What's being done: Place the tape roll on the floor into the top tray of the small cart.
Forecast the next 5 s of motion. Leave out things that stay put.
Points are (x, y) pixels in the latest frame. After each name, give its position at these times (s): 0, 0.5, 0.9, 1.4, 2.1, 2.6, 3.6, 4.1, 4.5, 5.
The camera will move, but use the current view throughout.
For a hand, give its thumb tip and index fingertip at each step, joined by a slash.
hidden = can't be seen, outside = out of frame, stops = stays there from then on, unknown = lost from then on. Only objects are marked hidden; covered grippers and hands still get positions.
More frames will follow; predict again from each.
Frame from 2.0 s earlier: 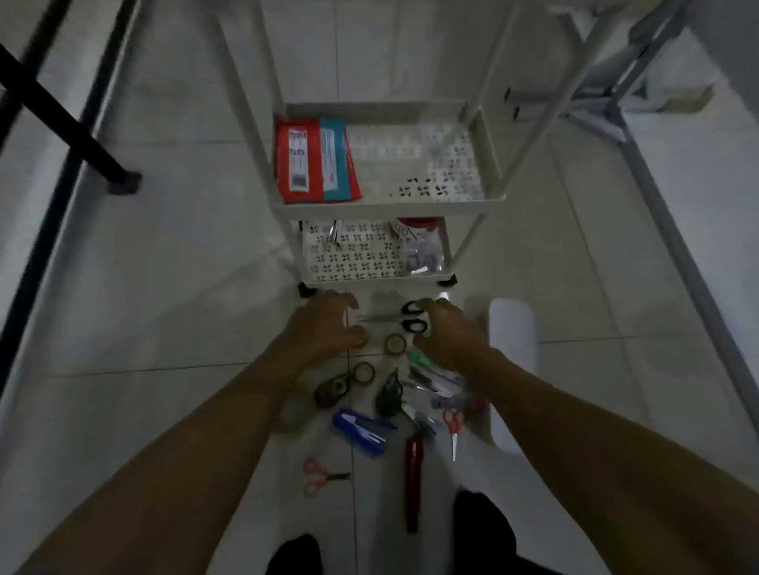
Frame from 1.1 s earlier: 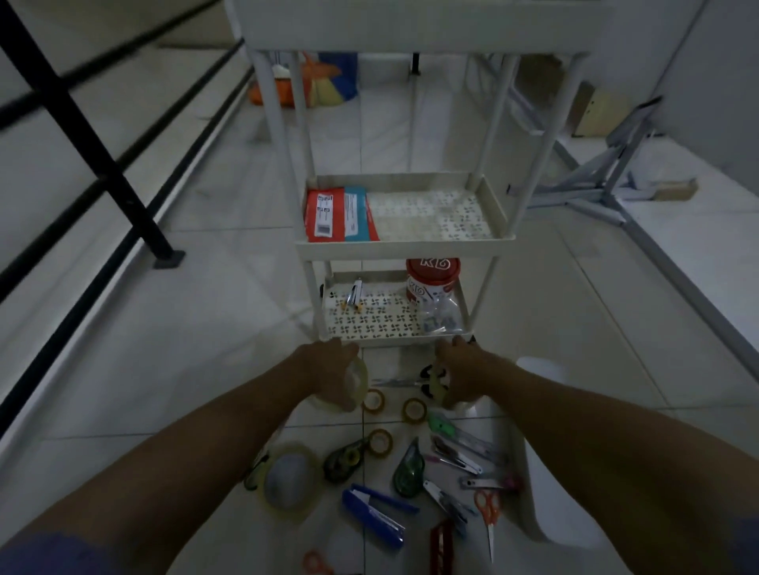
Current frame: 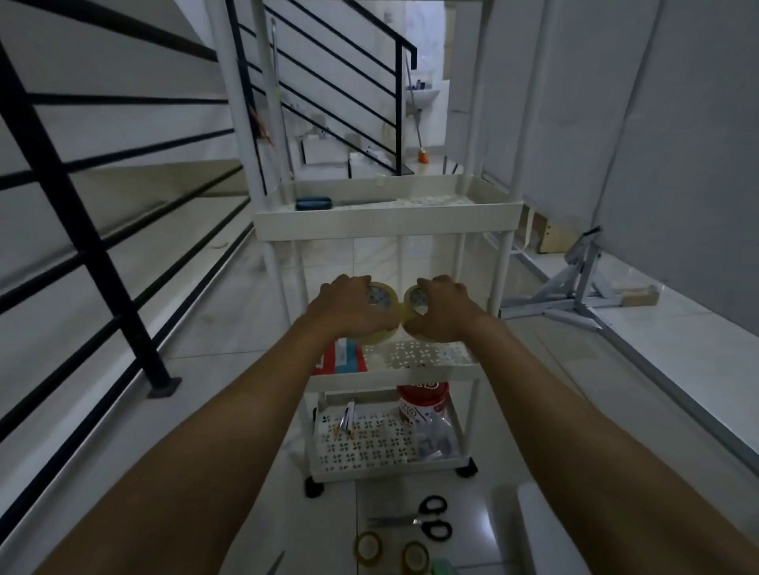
large clear tape roll: (417, 308) (421, 320) (413, 322) (433, 324) stops
large clear tape roll: outside outside outside outside outside outside (410, 332) (419, 353) (416, 358) (414, 357)
small yellow tape roll: outside outside outside outside (367, 574) (361, 553) hidden hidden (456, 354) (456, 354)
left hand: (406, 319)/(368, 278) (402, 332)/(378, 298) (385, 328)/(384, 310) (343, 486)/(333, 496) outside outside/(319, 526) (428, 326)/(400, 298) (436, 344)/(413, 333) (416, 362)/(403, 343) (388, 480)/(382, 470)
right hand: (403, 321)/(422, 278) (415, 331)/(421, 301) (408, 331)/(405, 305) (350, 459)/(347, 437) outside outside/(365, 543) (435, 330)/(438, 319) (451, 342)/(449, 327) (446, 319)/(444, 306) (394, 455)/(402, 445)

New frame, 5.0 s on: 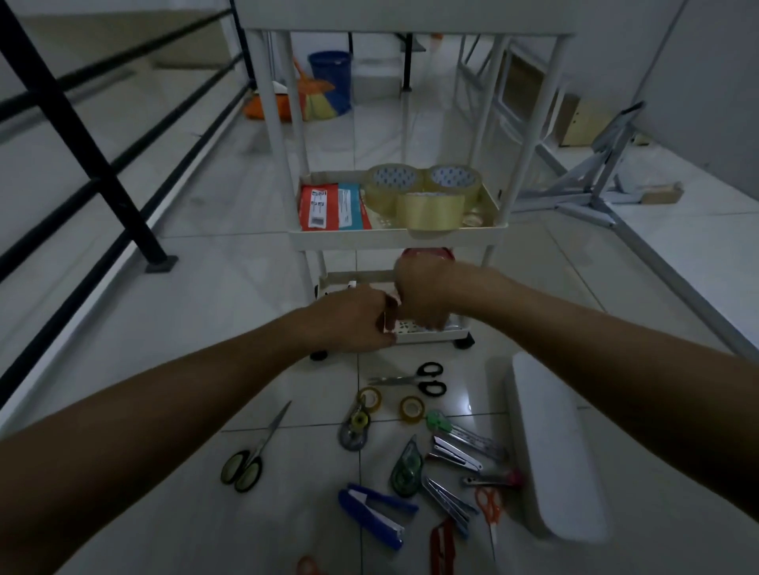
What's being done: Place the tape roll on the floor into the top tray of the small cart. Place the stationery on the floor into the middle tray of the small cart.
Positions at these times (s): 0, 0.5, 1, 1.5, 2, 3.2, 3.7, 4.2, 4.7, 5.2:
small yellow tape roll: (369, 398) hidden hidden hidden (362, 195) hidden (363, 209) stops
small yellow tape roll: (412, 409) (413, 385) (415, 358) (416, 326) (378, 191) hidden (381, 223) stops
left hand: (393, 335)/(386, 327) (381, 393)/(369, 383) (384, 397)/(376, 377) (396, 299)/(378, 285) (365, 200)/(362, 186) (354, 239)/(370, 226) (370, 386)/(368, 379) (392, 474)/(387, 457) (419, 489)/(424, 476) (418, 489)/(424, 474)
right hand: (400, 312)/(409, 302) (402, 407)/(397, 385) (406, 407)/(400, 383) (400, 324)/(407, 318) (373, 194)/(385, 180) (359, 233)/(364, 233) (381, 385)/(375, 371) (434, 439)/(436, 421) (438, 454)/(441, 437) (437, 456)/(437, 440)

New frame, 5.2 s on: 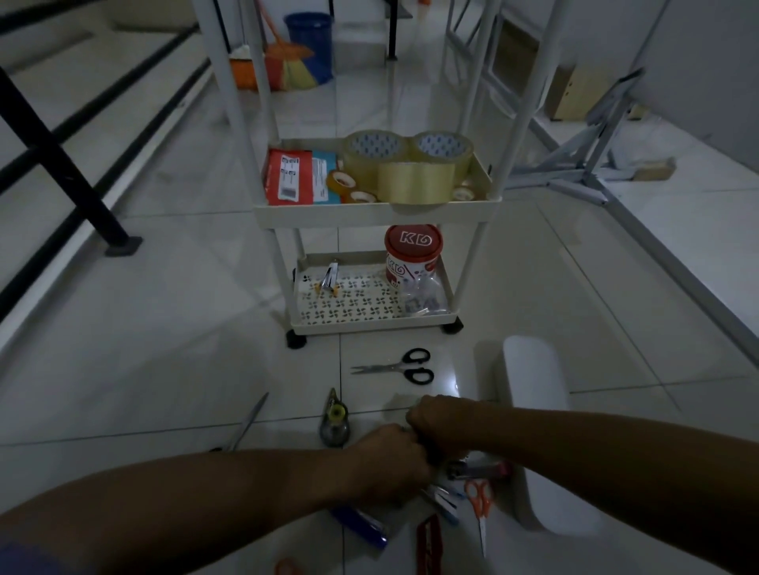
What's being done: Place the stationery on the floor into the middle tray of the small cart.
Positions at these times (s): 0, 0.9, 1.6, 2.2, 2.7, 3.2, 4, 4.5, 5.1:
small silver and red stapler: hidden (369, 269) (365, 273) (374, 288) stops
small silver and blue stapler: (441, 499) (347, 265) (355, 267) (366, 282) (357, 279) stops
large blue stapler: (362, 528) (362, 528) (362, 528) (362, 528) (362, 528) (372, 517) (349, 292) (354, 304) (348, 307)
small silver and pink stapler: (478, 469) (478, 469) (478, 469) (478, 469) (478, 469) (489, 466) (387, 297) (374, 302) (365, 309)
left hand: (404, 485)/(410, 469) (344, 270)/(335, 267) (353, 261)/(347, 270) (360, 287)/(362, 288) (391, 454)/(388, 434) (360, 530)/(373, 489) (357, 315)/(340, 304) (339, 318)/(341, 292) (332, 306)/(333, 295)
right hand: (424, 449)/(424, 431) (368, 272)/(373, 263) (372, 265)/(374, 267) (379, 281)/(377, 291) (428, 432)/(437, 421) (458, 478)/(445, 447) (379, 281)/(385, 282) (382, 292)/(382, 292) (368, 307)/(373, 308)

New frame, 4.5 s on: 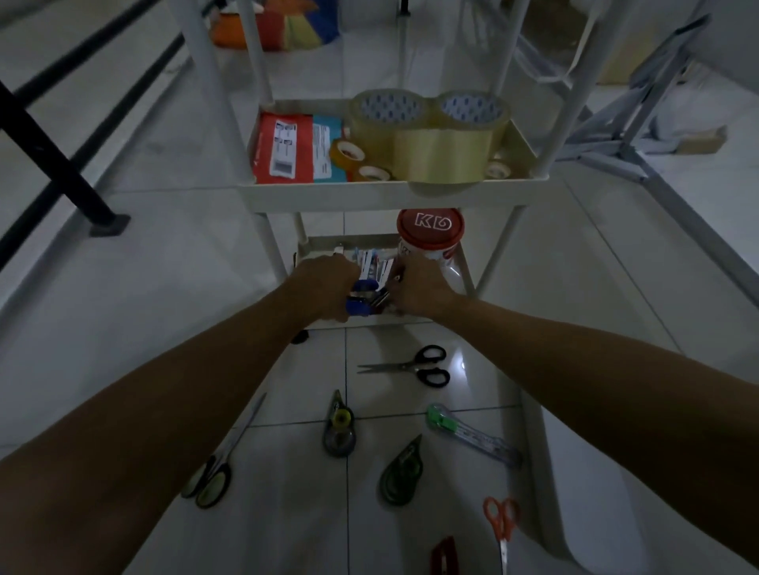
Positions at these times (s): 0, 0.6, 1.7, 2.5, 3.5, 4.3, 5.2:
large blue stapler: (362, 298) (355, 300) (335, 306) stops
yellow and grey correction tape: (339, 428) (339, 428) (340, 436) (347, 344) (360, 274) (345, 278) (345, 278)
green correction tape: (401, 474) (401, 474) (400, 475) (392, 335) (375, 275) (382, 278) (382, 278)
red box cutter: (445, 557) (445, 557) (445, 557) (445, 557) (445, 557) (445, 557) outside
left hand: (345, 313)/(347, 283) (337, 299)/(337, 286) (366, 427)/(348, 385) (362, 350)/(357, 302) (358, 274)/(353, 275) (395, 417)/(390, 415) (402, 533)/(424, 523)
right hand: (393, 284)/(394, 283) (378, 300)/(383, 302) (413, 493)/(377, 443) (395, 360)/(392, 327) (383, 273)/(385, 275) (407, 366)/(407, 358) (444, 445)/(428, 391)

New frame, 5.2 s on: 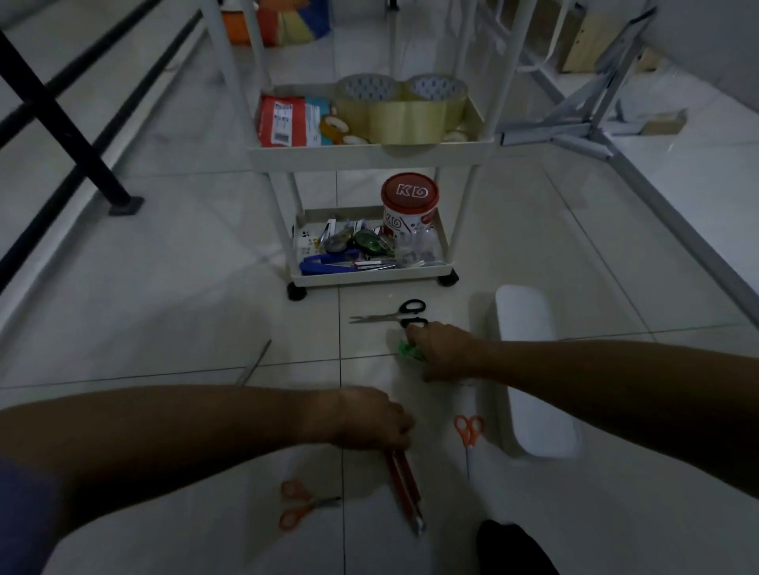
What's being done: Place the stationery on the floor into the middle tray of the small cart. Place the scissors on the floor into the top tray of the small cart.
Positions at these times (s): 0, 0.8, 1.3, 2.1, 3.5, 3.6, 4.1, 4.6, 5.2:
red box cutter: (404, 484) (287, 142) outside outside hidden hidden hidden hidden outside
green and clear box cutter: (433, 359) (444, 152) outside outside hidden hidden hidden hidden outside
black-handled scissors: (397, 315) hidden hidden hidden (392, 316) (391, 316) (398, 324) (375, 312) (372, 15)
green and black scissors: (254, 365) (254, 365) (254, 365) (254, 365) (254, 365) (254, 365) (234, 379) (280, 327) outside
left hand: (384, 434)/(403, 430) (230, 126)/(259, 109) outside outside (303, 371)/(298, 343) (284, 373)/(280, 336) (257, 376)/(255, 349) (298, 329)/(299, 323) outside
right hand: (421, 372)/(408, 331) (404, 148)/(397, 122) outside outside (398, 341)/(387, 311) (404, 335)/(392, 308) (401, 338)/(403, 314) (362, 331)/(375, 311) (339, 14)/outside

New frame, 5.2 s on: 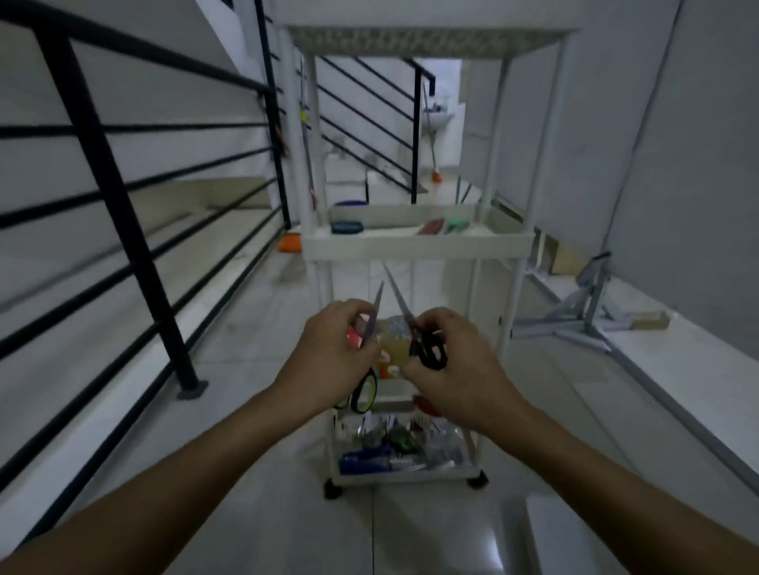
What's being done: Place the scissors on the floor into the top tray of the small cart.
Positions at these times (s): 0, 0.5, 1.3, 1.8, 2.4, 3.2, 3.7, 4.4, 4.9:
black-handled scissors: (415, 328) (419, 168) hidden hidden hidden hidden hidden hidden hidden
green and black scissors: (365, 346) (372, 172) hidden hidden hidden hidden hidden hidden hidden
small orange scissors with dark blades: outside outside outside outside outside outside outside (421, 183) hidden
small orange scissors with silver blades: outside outside outside outside outside outside (440, 568) (469, 180) hidden
left hand: (376, 335)/(381, 315) (379, 166)/(372, 157) (368, 206)/(365, 211) (391, 287)/(392, 282) outside outside outside (430, 183)/(430, 180) (422, 214)/(413, 214)
right hand: (403, 358)/(413, 336) (400, 173)/(427, 178) (384, 202)/(398, 201) (419, 351)/(417, 344) outside outside outside/(443, 563) (463, 186)/(466, 183) (446, 216)/(467, 205)

